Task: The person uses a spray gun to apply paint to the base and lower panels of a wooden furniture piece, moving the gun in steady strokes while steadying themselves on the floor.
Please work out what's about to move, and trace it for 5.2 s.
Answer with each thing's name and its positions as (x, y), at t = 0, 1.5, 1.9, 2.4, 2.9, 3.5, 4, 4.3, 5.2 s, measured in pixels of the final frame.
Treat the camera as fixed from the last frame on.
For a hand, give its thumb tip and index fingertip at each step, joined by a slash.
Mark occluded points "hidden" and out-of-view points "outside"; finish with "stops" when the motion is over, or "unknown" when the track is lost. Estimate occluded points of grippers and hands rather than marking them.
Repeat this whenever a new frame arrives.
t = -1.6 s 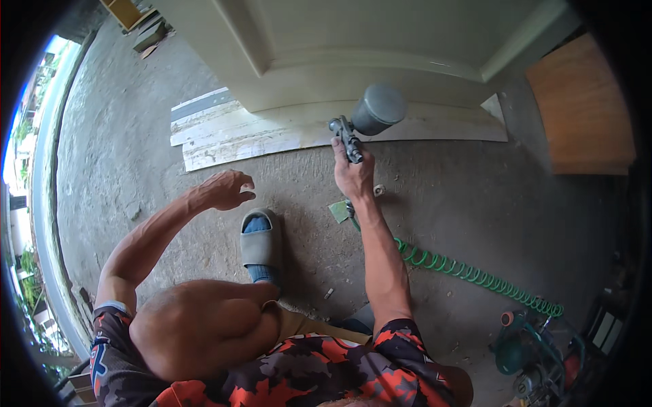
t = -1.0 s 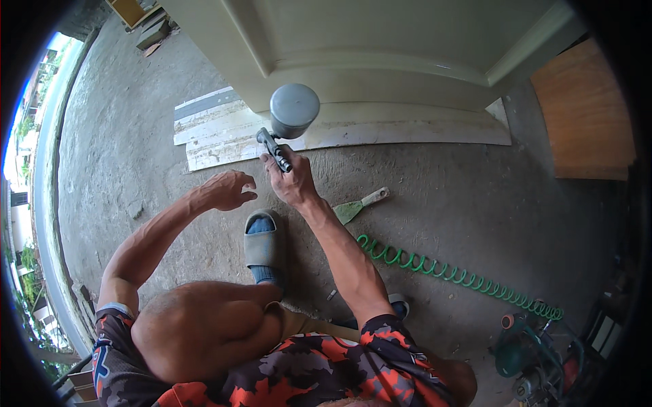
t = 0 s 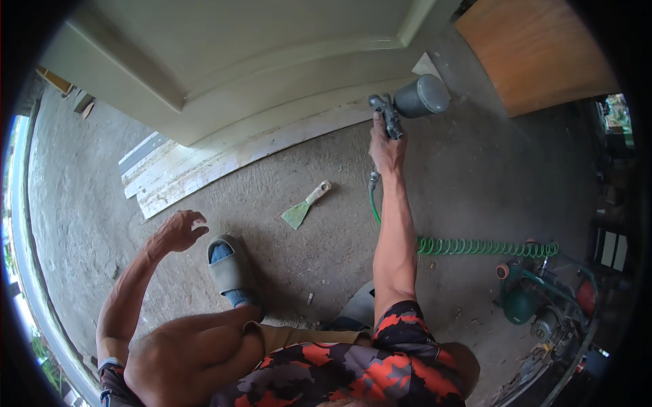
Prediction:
metal spray gun with paint cup: (407, 102) (294, 117) (220, 136) (254, 122) (377, 96) (469, 93) (427, 91) (347, 97) (214, 135)
right hand: (374, 116)/(374, 116) (262, 152)/(267, 159) (199, 175)/(209, 176) (227, 162)/(238, 165) (341, 117)/(343, 124) (439, 93)/(434, 109) (394, 101)/(394, 117) (310, 125)/(312, 131) (192, 180)/(202, 177)

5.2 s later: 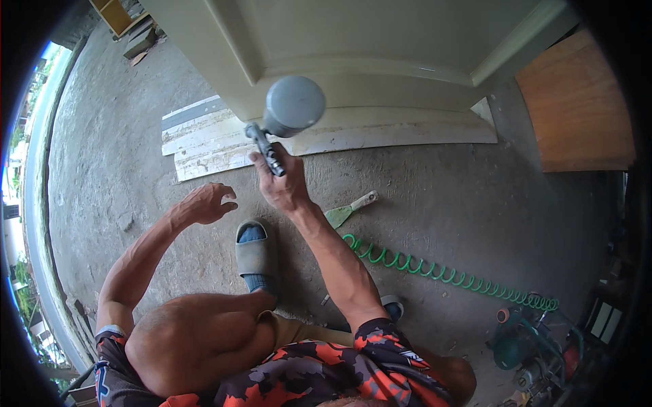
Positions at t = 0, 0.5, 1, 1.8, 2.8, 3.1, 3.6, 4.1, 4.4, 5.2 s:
metal spray gun with paint cup: (285, 117) (391, 122) (469, 140) (494, 150) (285, 114) (293, 117) (300, 134) (321, 137) (425, 129) (492, 192)
left hand: (234, 207)/(232, 199) (233, 208)/(232, 200) (230, 211)/(228, 202) (227, 212)/(224, 205) (230, 208)/(229, 201) (228, 188)/(230, 180) (253, 151)/(249, 177) (285, 157)/(273, 165) (345, 139)/(346, 159) (465, 172)/(448, 183)
right hand: (251, 155)/(260, 155) (353, 138)/(354, 154) (442, 136)/(433, 147) (477, 140)/(465, 143) (256, 149)/(261, 150) (264, 159)/(266, 162) (280, 191)/(281, 179) (313, 200)/(307, 173) (381, 195)/(383, 183) (474, 224)/(475, 212)

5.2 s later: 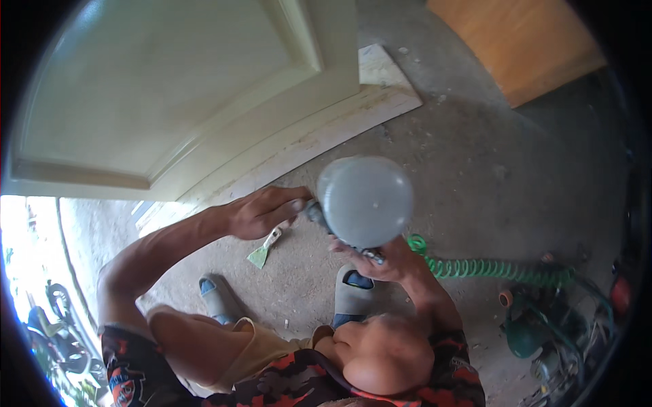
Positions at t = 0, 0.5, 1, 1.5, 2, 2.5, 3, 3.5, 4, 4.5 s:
metal spray gun with paint cup: (362, 203) (414, 199) (413, 158) (405, 106) hidden hidden hidden (427, 62) (404, 90) hidden
left hand: (302, 201)/(309, 211) (361, 179)/(371, 192) (349, 163)/(361, 163) (317, 212)/(326, 208) (318, 200)/(329, 198) (322, 201)/(334, 199) (325, 202)/(335, 199) (327, 205)/(337, 202) (329, 206)/(338, 202) (342, 208)/(350, 204)
right hand: (333, 256)/(332, 241) (379, 229)/(381, 221) (375, 189)/(378, 186) (375, 136)/(376, 136) outside unknown

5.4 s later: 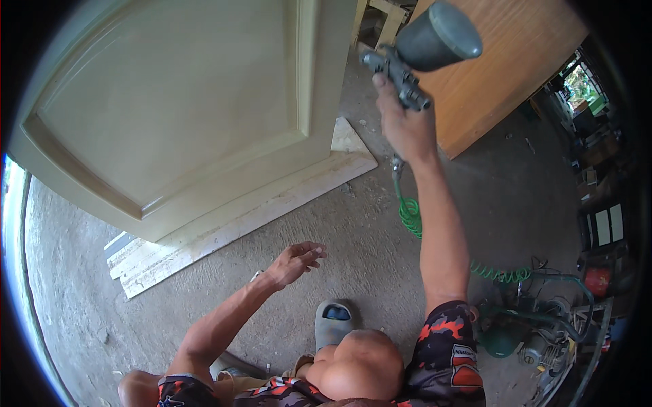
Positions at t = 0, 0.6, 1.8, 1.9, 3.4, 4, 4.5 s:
metal spray gun with paint cup: (421, 51) (357, 152) outside outside (397, 54) (347, 151) (392, 96)
left hand: (318, 250)/(323, 249) (319, 252)/(323, 252) (254, 325)/(254, 309) (253, 325)/(253, 309) (245, 320)/(245, 305) stops
right hand: (376, 79)/(377, 96) (334, 178)/(338, 179) outside outside (356, 86)/(357, 98) (327, 179)/(330, 179) (363, 125)/(363, 125)

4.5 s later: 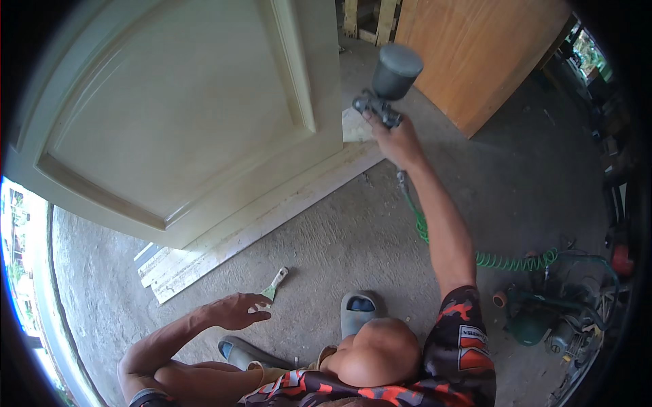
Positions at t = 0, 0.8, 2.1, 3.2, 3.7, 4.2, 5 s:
metal spray gun with paint cup: (390, 81) outside (270, 231) (127, 268) (182, 270) (188, 256) hidden
left hand: (269, 317)/(270, 303) (256, 300)/(258, 286) (249, 257)/(262, 253) (130, 290)/(142, 286) (177, 278)/(177, 269) (161, 277)/(162, 274) (160, 274)/(162, 273)
right hand: (366, 115)/(366, 115) outside (294, 276)/(276, 252) (133, 312)/(145, 307) (174, 300)/(180, 296) (181, 281)/(191, 284) (32, 244)/(36, 229)

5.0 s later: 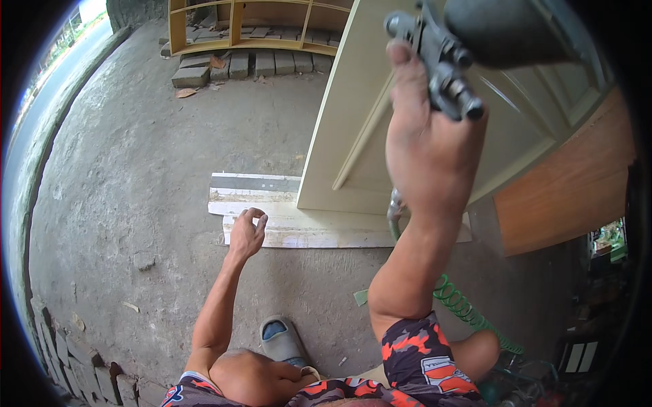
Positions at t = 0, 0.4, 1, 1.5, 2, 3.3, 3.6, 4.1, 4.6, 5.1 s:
metal spray gun with paint cup: (479, 43) (541, 16) (373, 182) (335, 223) (376, 165) (394, 187) (348, 225) (353, 209) (469, 61) (484, 98)
right hand: (386, 52)/(390, 52) outside (320, 201)/(330, 216) (306, 238)/(312, 247) (329, 194)/(336, 205) (338, 197)/(346, 213) (315, 232)/(320, 241) (314, 224)/(319, 234) (377, 81)/(384, 92) (379, 106)/(391, 134)

